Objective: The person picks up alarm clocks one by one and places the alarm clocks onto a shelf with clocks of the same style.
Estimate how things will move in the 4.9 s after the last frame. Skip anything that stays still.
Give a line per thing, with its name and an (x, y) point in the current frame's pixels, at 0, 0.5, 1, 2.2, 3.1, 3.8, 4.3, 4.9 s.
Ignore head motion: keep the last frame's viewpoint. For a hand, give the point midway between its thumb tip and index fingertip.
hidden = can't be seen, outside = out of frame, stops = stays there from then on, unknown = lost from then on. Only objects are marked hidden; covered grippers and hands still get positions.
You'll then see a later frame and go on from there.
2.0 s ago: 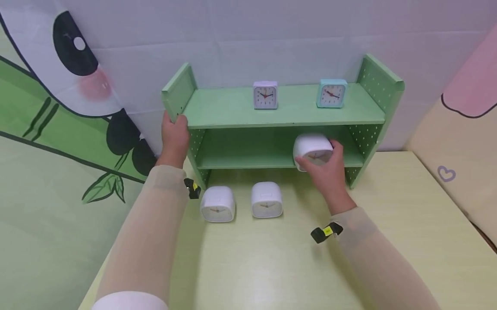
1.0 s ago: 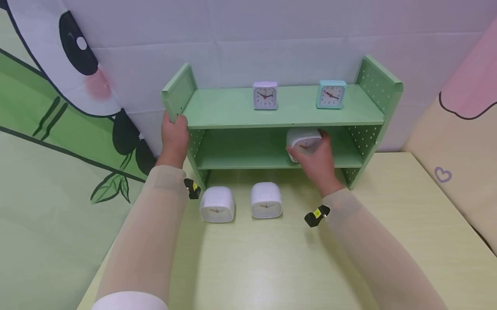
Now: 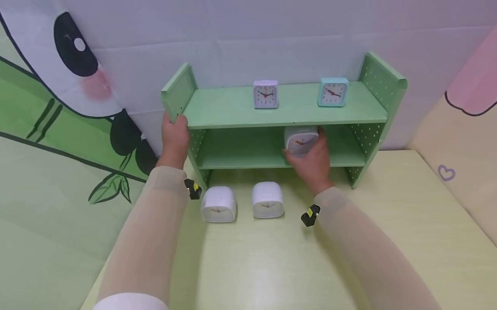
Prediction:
right hand: (295, 139) (295, 138) (302, 132) (330, 135) (339, 143) (338, 148) (331, 146) (319, 145)

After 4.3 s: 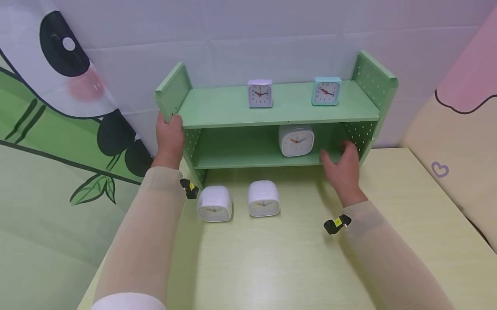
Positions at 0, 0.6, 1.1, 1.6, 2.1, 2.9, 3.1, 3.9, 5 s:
white rounded alarm clock: (263, 199) (263, 199) (263, 199) (263, 199) (263, 199) (263, 198) (263, 198) (262, 198) (261, 160)
right hand: (325, 144) (314, 144) (310, 142) (296, 161) (273, 181) (254, 193) (253, 193) (253, 193) (252, 157)

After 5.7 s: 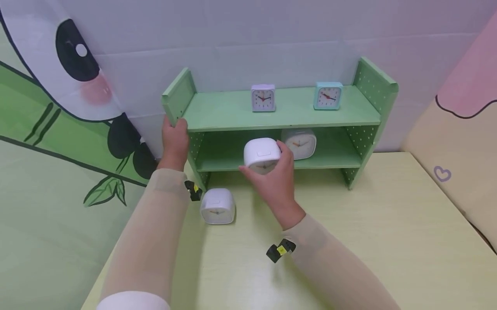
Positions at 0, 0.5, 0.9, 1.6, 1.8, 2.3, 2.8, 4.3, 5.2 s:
white rounded alarm clock: (262, 157) (263, 156) (264, 152) (260, 147) stops
right hand: (254, 154) (254, 152) (255, 148) (251, 143) (250, 144) (245, 143) (245, 141) (243, 137) (251, 139)

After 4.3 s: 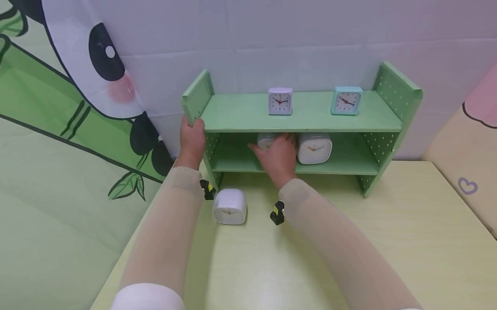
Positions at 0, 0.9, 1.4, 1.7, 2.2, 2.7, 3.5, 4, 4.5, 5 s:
left hand: (193, 115) (193, 115) (193, 115) (193, 115) (193, 116) (193, 116) (195, 132) (195, 174) (207, 194) (216, 198)
right hand: (258, 139) (266, 141) (316, 128) (350, 120) (391, 115) (401, 108) (391, 106) (387, 110) stops

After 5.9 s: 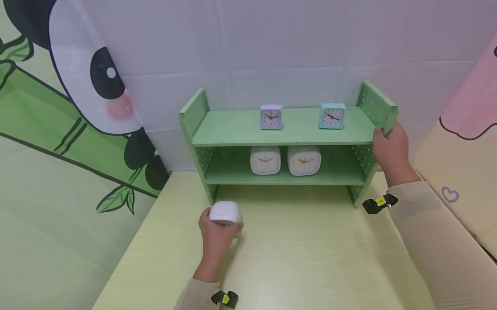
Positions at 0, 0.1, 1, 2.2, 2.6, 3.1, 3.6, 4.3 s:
white rounded alarm clock: (224, 219) (225, 219) (225, 218) (217, 186) (217, 175) (223, 167) (225, 163) (229, 160)
left hand: (219, 214) (219, 214) (218, 214) (211, 183) (211, 173) (217, 162) (219, 159) (224, 153)

